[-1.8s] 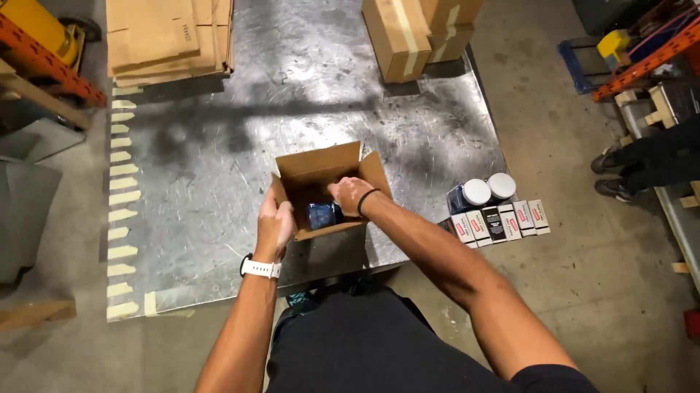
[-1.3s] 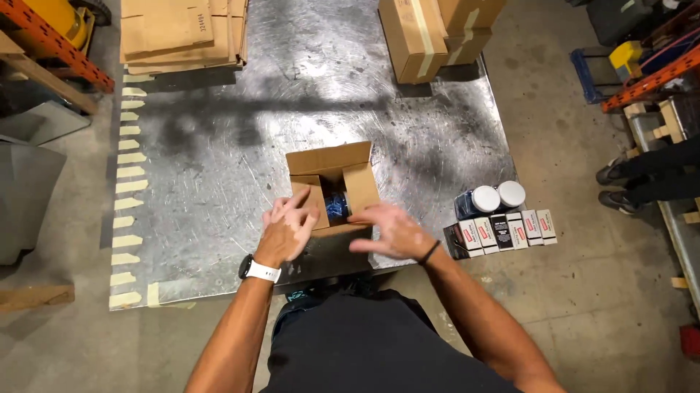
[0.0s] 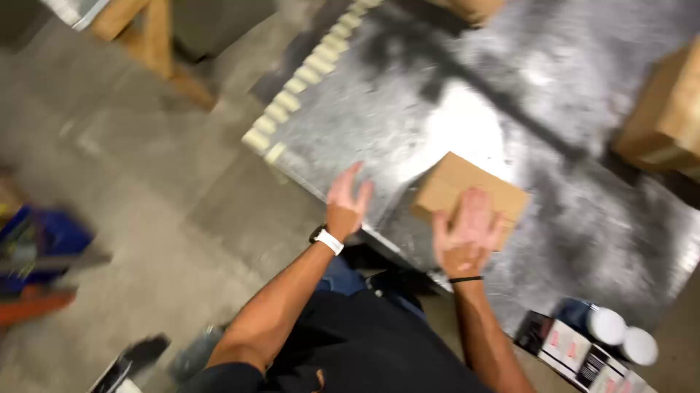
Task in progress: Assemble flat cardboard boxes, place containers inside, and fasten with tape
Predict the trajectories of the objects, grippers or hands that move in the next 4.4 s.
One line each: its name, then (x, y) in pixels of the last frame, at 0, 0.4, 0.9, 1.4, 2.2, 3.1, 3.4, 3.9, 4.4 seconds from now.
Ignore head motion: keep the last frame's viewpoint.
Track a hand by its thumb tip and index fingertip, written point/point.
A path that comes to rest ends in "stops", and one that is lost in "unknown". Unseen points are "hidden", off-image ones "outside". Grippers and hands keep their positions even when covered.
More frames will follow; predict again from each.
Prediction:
strip of masking tape: (275, 153) (275, 153) (270, 167) (412, 186) (479, 212) (493, 204) (483, 205) (482, 206) (478, 202)
left hand: (371, 184)/(363, 163) (290, 196)/(279, 182) (264, 191)/(260, 194) (408, 180)/(382, 187) (480, 211)/(471, 213) (479, 196)/(471, 196) (469, 199)/(457, 197) (470, 195)/(456, 184) (447, 186)/(423, 181)
right hand: (434, 212)/(464, 189) (463, 213)/(469, 196) (448, 208)/(454, 199) (500, 213)/(509, 193) (495, 200)/(521, 192) (505, 211)/(507, 215) (494, 212)/(499, 216) (498, 217)/(506, 223) (505, 219)/(511, 233)

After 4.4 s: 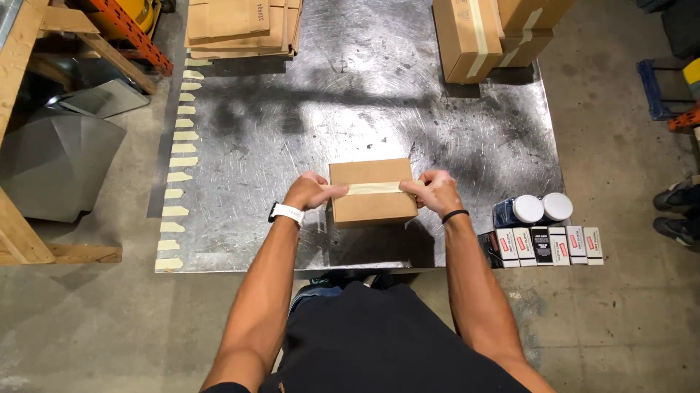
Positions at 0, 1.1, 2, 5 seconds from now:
small cardboard box: (373, 191) (372, 190) (372, 185) (531, 79)
strip of masking tape: (373, 189) (372, 188) (372, 182) (545, 63)
left hand: (344, 191)/(325, 200) (329, 182)/(331, 188) (355, 202)/(330, 181) unknown
right hand: (402, 186)/(414, 193) (425, 174)/(414, 197) (379, 222)/(414, 165) (295, 50)/(316, 20)

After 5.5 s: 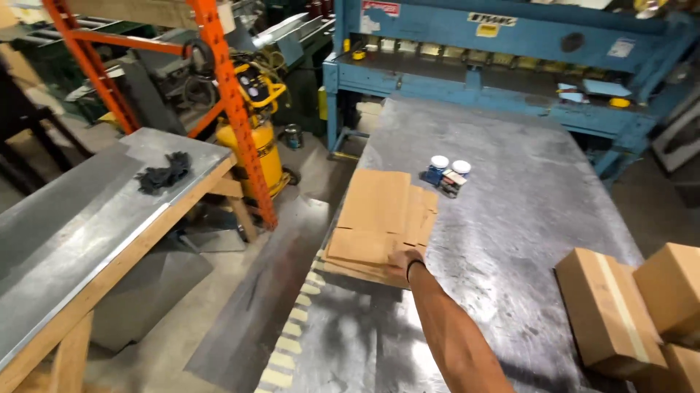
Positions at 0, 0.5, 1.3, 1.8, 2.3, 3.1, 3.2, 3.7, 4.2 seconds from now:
long cardboard box: (372, 216) (426, 233) outside outside outside outside outside outside outside
right hand: (389, 249)/(397, 250) (514, 300)/(512, 285) outside outside outside outside outside outside outside

